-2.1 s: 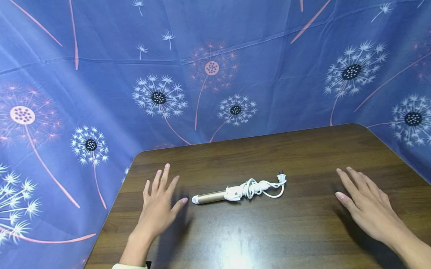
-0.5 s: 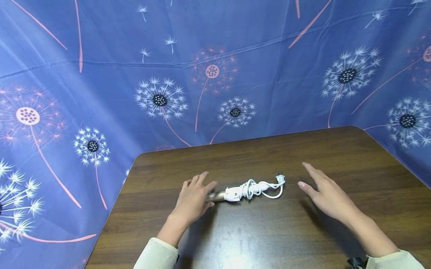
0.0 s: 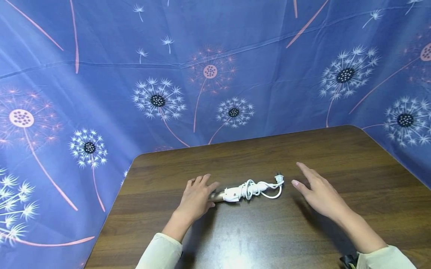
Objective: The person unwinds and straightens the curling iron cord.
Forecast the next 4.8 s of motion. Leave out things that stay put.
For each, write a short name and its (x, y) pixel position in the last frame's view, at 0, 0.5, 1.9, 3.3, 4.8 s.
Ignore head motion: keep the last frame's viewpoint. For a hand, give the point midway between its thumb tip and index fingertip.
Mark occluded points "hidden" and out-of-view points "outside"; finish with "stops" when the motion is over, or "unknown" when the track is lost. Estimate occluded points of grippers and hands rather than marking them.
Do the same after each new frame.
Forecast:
white and gold corded curling iron: (232, 194) (232, 194) (233, 194) (235, 190) (237, 186)
left hand: (221, 196) (222, 197) (222, 198) (225, 194) (229, 193)
right hand: (301, 171) (300, 171) (299, 173) (293, 171) (294, 166)

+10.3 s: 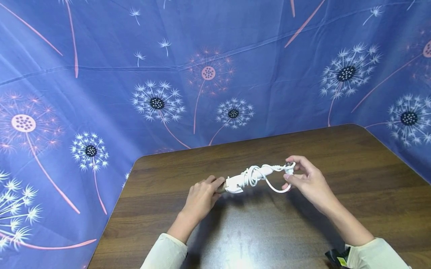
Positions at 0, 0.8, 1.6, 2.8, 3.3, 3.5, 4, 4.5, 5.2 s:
right hand: (290, 169) (289, 171) (294, 168) (308, 161) (310, 160) (311, 158) (303, 159) (308, 155) (322, 149)

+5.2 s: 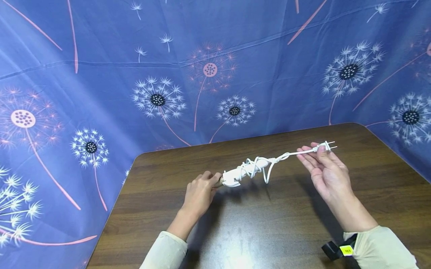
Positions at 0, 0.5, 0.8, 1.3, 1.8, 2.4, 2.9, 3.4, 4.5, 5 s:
white and gold corded curling iron: (232, 176) (229, 174) (230, 177) (227, 180) (224, 175) (222, 172) (223, 177) (220, 178) (207, 174) (208, 172)
left hand: (222, 185) (219, 183) (220, 186) (217, 187) (213, 184) (211, 180) (212, 184) (208, 184) (195, 183) (196, 181)
right hand: (324, 147) (325, 149) (325, 145) (347, 130) (350, 133) (337, 138) (341, 129) (366, 122) unknown

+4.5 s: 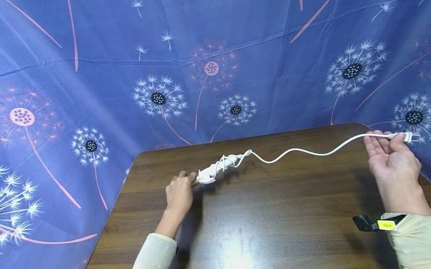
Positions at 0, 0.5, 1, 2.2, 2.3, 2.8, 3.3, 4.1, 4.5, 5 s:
white and gold corded curling iron: (207, 174) (209, 172) (210, 171) (211, 170) (211, 170) (211, 169) (211, 169) (216, 170) stops
left hand: (195, 182) (197, 181) (199, 180) (202, 179) (202, 179) (201, 179) (202, 179) (205, 180) stops

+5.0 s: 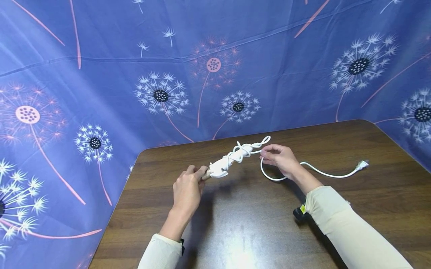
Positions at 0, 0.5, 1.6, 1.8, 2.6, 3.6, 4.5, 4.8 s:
white and gold corded curling iron: (220, 167) (222, 171) (210, 165) (211, 167) (211, 172) (200, 168) (199, 163) (201, 160)
left hand: (209, 177) (210, 180) (202, 178) (202, 178) (201, 181) (191, 181) (191, 176) (193, 174)
right hand: (266, 153) (276, 144) (298, 138) (301, 137) (317, 128) (329, 126) (318, 135) (313, 139)

